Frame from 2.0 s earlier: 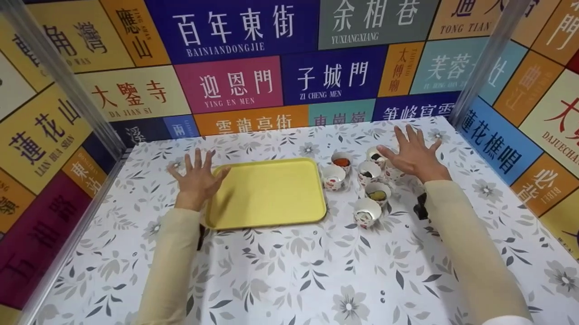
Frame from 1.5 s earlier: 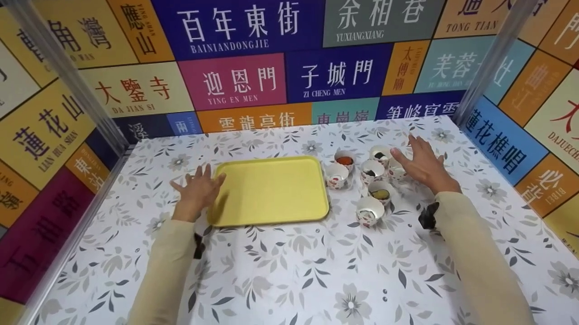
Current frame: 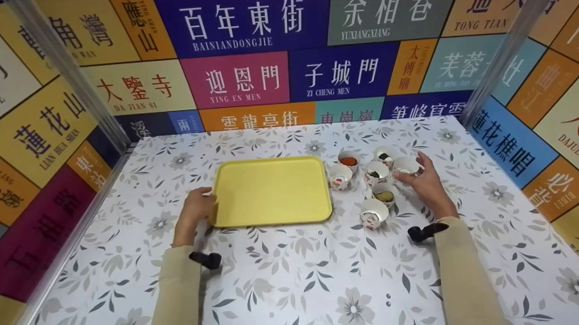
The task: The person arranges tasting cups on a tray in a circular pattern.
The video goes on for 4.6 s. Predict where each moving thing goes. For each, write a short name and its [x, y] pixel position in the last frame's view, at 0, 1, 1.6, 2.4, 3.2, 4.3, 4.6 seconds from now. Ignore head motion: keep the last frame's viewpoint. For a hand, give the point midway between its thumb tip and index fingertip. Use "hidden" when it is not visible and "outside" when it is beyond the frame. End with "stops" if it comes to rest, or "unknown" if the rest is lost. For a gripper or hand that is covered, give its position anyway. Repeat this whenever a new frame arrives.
patterned paper cup with pale contents: [405, 169] [408, 168] [410, 161] [390, 154] [358, 162] [319, 152] [306, 155]
right hand: [413, 157] [412, 158] [414, 150] [393, 145] [360, 152] [321, 145] [308, 148]

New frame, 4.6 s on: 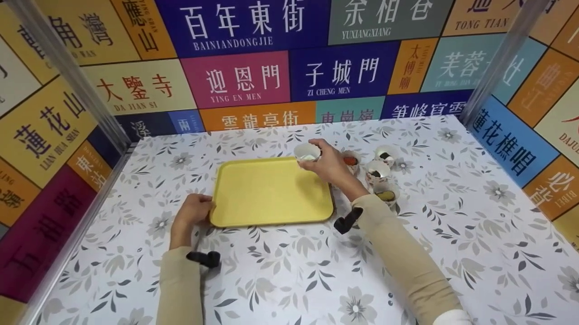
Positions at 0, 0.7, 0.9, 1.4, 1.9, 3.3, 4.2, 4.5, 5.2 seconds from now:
patterned paper cup with pale contents: [308, 154] [287, 162] [283, 161] [270, 163] stops
right hand: [309, 147] [290, 154] [287, 154] [274, 156] [275, 154] [283, 150] [313, 163] [333, 169] [381, 187]

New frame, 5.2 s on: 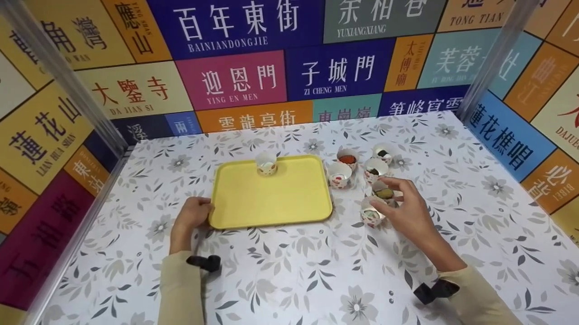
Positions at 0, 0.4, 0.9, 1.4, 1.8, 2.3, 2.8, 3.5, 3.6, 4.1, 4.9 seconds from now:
patterned paper cup with white and dark contents: [371, 212] [371, 212] [373, 210] [373, 211] [372, 211] [368, 210] [360, 202] [331, 192] [327, 190] [317, 186] [295, 180]
right hand: [380, 185] [384, 199] [382, 206] [381, 206] [378, 206] [373, 205] [366, 196] [336, 187] [333, 186] [321, 182] [301, 175]

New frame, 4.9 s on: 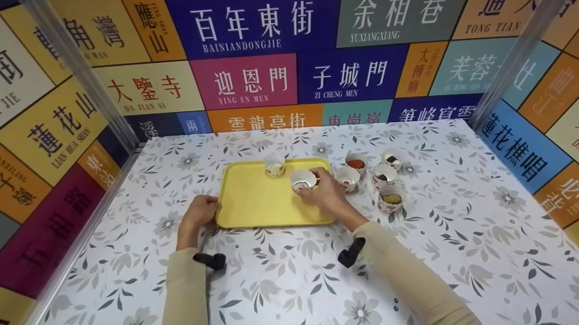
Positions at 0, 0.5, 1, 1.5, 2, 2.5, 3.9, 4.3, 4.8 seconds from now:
patterned paper cup with white and dark contents: [303, 182] [300, 180] [297, 177] [296, 173] stops
right hand: [309, 178] [306, 176] [304, 172] [303, 169] [300, 168] [298, 168] [344, 164] [361, 168] [380, 170]

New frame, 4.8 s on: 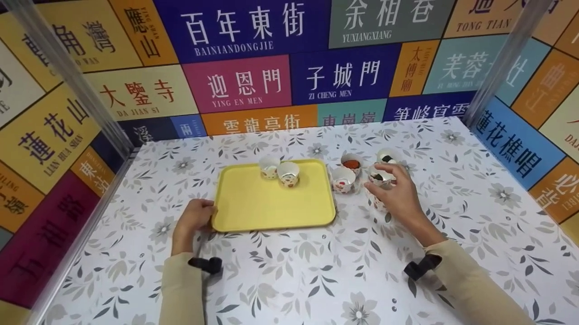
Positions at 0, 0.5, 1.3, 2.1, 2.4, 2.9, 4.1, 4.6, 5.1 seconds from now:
patterned paper cup with green contents: [387, 198] [387, 198] [388, 198] [386, 197] [383, 198] [370, 201] [325, 192] [311, 190] [300, 189]
right hand: [375, 170] [390, 179] [391, 190] [388, 191] [384, 191] [373, 193] [327, 187] [313, 184] [303, 185]

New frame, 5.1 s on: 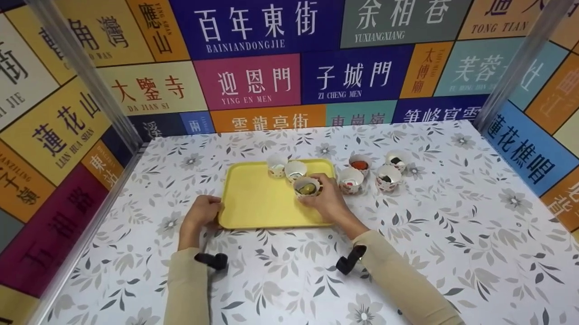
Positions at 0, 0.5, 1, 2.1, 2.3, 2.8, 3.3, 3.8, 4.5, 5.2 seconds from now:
right hand: [310, 184] [307, 184] [307, 184] [308, 183] [314, 181] [340, 168] [355, 167] [361, 169] [360, 176] [358, 176]

